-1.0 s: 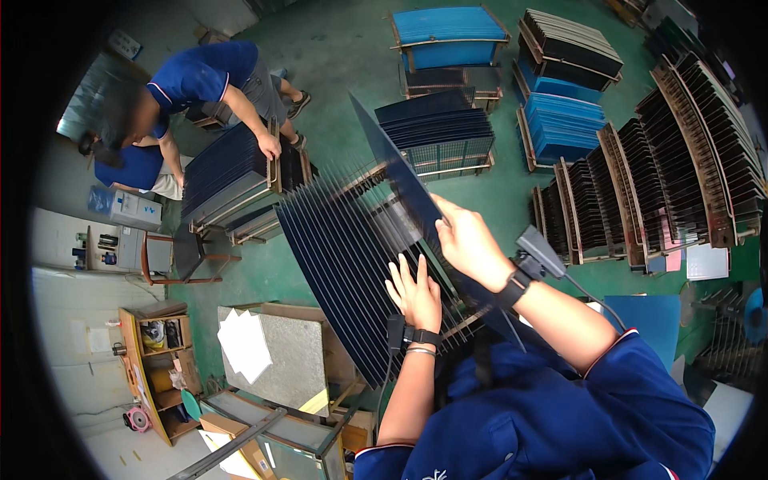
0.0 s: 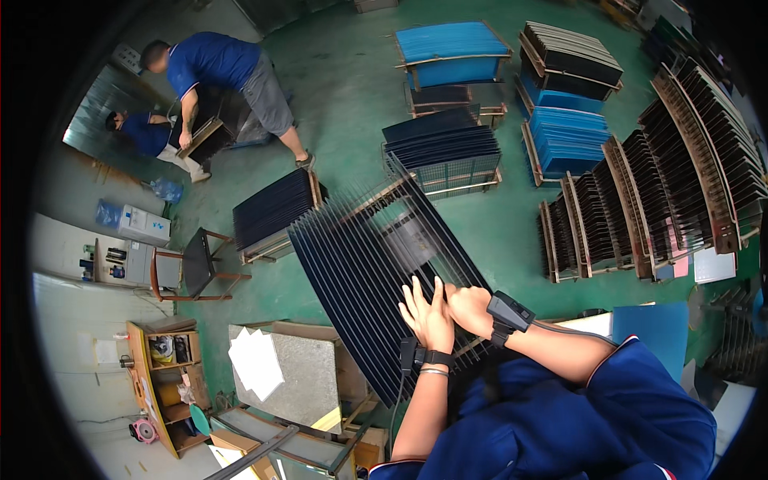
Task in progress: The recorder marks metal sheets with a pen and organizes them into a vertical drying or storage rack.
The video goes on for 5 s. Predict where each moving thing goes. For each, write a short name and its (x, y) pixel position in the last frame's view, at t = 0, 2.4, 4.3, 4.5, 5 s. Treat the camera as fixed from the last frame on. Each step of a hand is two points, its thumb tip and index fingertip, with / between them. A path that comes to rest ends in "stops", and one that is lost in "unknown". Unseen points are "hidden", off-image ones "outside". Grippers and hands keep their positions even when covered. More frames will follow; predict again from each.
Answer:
blue patterned metal sheet: hidden (400, 217) (426, 237) (441, 239) (419, 214)
left hand: (443, 302)/(439, 278) (310, 327)/(309, 302) (281, 321)/(286, 290) stops
right hand: (448, 296)/(456, 291) (556, 159)/(544, 169) (567, 144)/(521, 115) (562, 141)/(517, 114) (561, 150)/(521, 130)

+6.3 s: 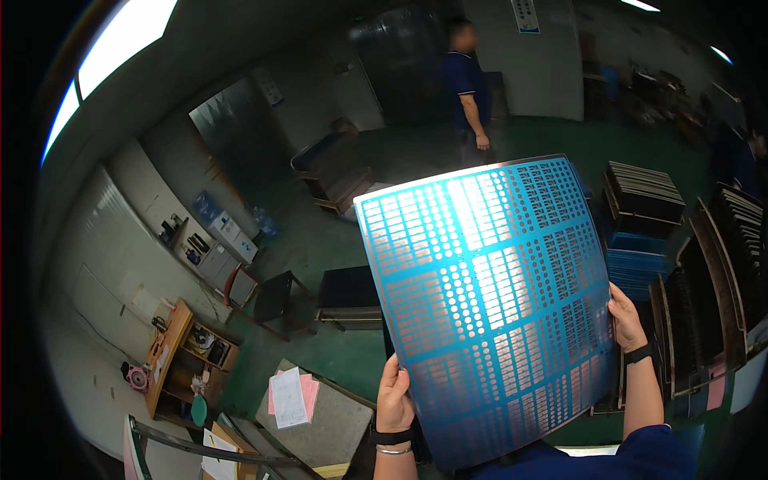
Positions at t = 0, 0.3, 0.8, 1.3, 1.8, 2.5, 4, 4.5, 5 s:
blue patterned metal sheet: (494, 300) (510, 307) (585, 273) (555, 310) (496, 336) (481, 343) hidden hidden hidden
blue patterned metal sheet: hidden hidden hidden hidden hidden hidden (565, 305) (558, 319) (545, 262)
left hand: (402, 370)/(404, 347) (413, 363)/(416, 339) (440, 354)/(438, 343) (491, 395)/(484, 376) (485, 396)/(486, 376) (484, 399)/(486, 387) (461, 358)/(463, 345) (443, 358)/(448, 345) (449, 363)/(461, 341)
right hand: (608, 300)/(599, 278) (620, 306)/(609, 287) (695, 303)/(689, 284) (635, 324)/(631, 306) (520, 375)/(521, 355) (496, 363)/(497, 345) (662, 303)/(650, 305) (644, 299)/(625, 303) (619, 307)/(608, 291)

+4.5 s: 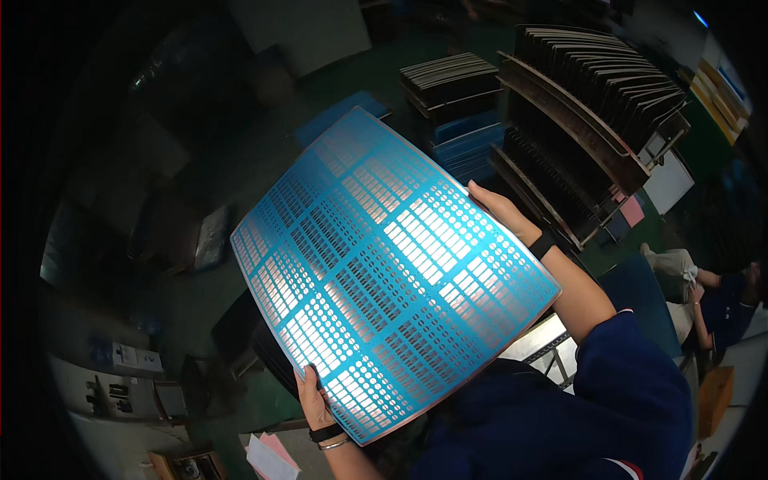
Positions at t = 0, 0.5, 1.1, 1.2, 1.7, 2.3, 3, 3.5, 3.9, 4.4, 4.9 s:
blue patterned metal sheet: (378, 264) (318, 222) (323, 260) (328, 264) (340, 282) (390, 301) (357, 274) (327, 275) (317, 283) (320, 281) (324, 180)
left hand: (304, 368)/(304, 351) (300, 378)/(301, 346) (288, 400)/(292, 389) (286, 406)/(290, 394) (273, 415)/(270, 398) (265, 384)/(256, 376) (270, 393)/(270, 375) (269, 404)/(262, 390) (270, 407)/(260, 393) (269, 396)/(264, 380) (348, 355)/(355, 343)
right hand: (469, 186)/(447, 202) (438, 213)/(418, 202) (503, 171)/(484, 167) (497, 183)/(480, 184) (457, 180)/(448, 184) (500, 136)/(485, 127) (481, 182)/(452, 178) (505, 191)/(474, 186) (496, 209)/(474, 209) (496, 195)/(472, 195) (467, 189)/(457, 168)

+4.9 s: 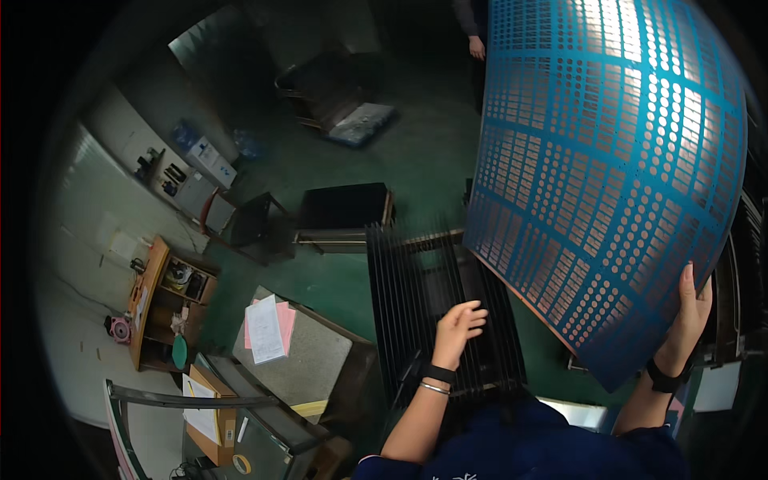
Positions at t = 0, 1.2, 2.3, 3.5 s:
blue patterned metal sheet: (606, 174) (491, 265) hidden hidden
left hand: (468, 306)/(477, 302) (463, 328)/(462, 308) (467, 330)/(462, 309) (429, 256)/(446, 252)
right hand: (688, 268)/(684, 249) (513, 330)/(516, 302) (471, 322)/(475, 311) (665, 241)/(647, 240)

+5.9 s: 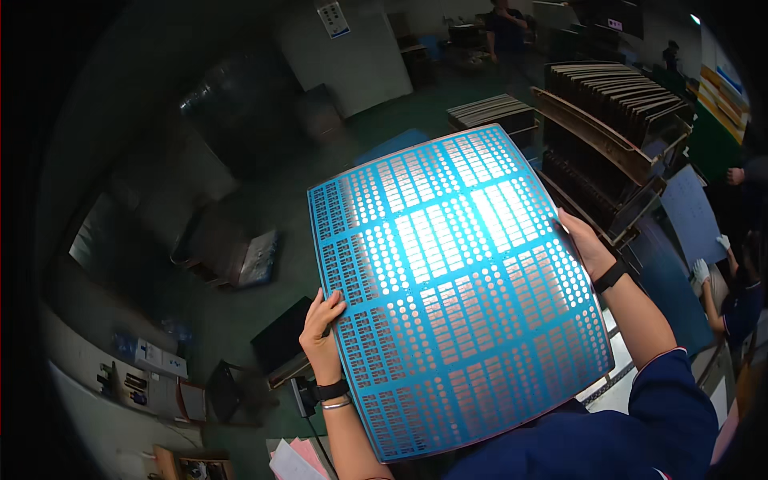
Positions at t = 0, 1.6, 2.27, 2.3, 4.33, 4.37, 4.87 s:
blue patterned metal sheet: (456, 276) (472, 265) (450, 246) (451, 244) (411, 315) (412, 317) hidden
left hand: (345, 313)/(341, 298) (380, 305)/(383, 296) (388, 314)/(386, 303) (388, 315)/(386, 304) (433, 357)/(425, 340) (434, 357)/(426, 340) (437, 358)/(418, 343)
right hand: (558, 209)/(536, 211) (577, 242)/(565, 245) (560, 247)/(551, 250) (560, 246)/(550, 249) (435, 326)/(422, 310) (436, 330)/(423, 313) (451, 362)/(450, 353)

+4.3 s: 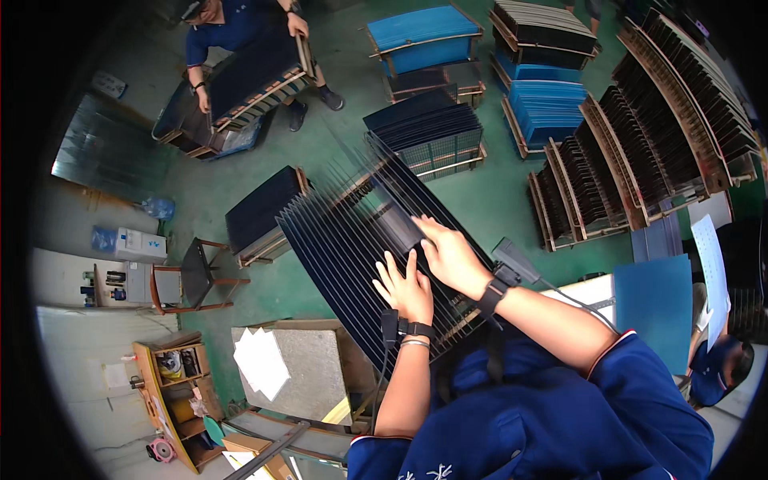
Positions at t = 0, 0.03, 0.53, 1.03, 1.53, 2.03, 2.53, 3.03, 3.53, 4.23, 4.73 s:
blue patterned metal sheet: hidden hidden hidden (452, 185) (477, 169) (481, 177) (472, 132) (407, 15) (486, 166) (512, 150) (494, 83)
left hand: (417, 272)/(411, 250) (418, 273)/(413, 250) (421, 274)/(403, 252) (405, 263)/(380, 247) (346, 215)/(349, 199) (322, 227)/(329, 209) (317, 230)/(313, 210) (337, 213)/(327, 202) (317, 203)/(308, 186) (320, 204)/(337, 184) (328, 217)/(329, 194)
right hand: (429, 244)/(418, 218) (429, 246)/(418, 221) (435, 283)/(436, 271) (562, 170)/(557, 178) (635, 153)/(607, 141) (628, 149)/(591, 139) (615, 115)/(600, 121) (628, 88)/(617, 76) (624, 97)/(592, 79) (614, 104)/(585, 87) (635, 120)/(608, 99)

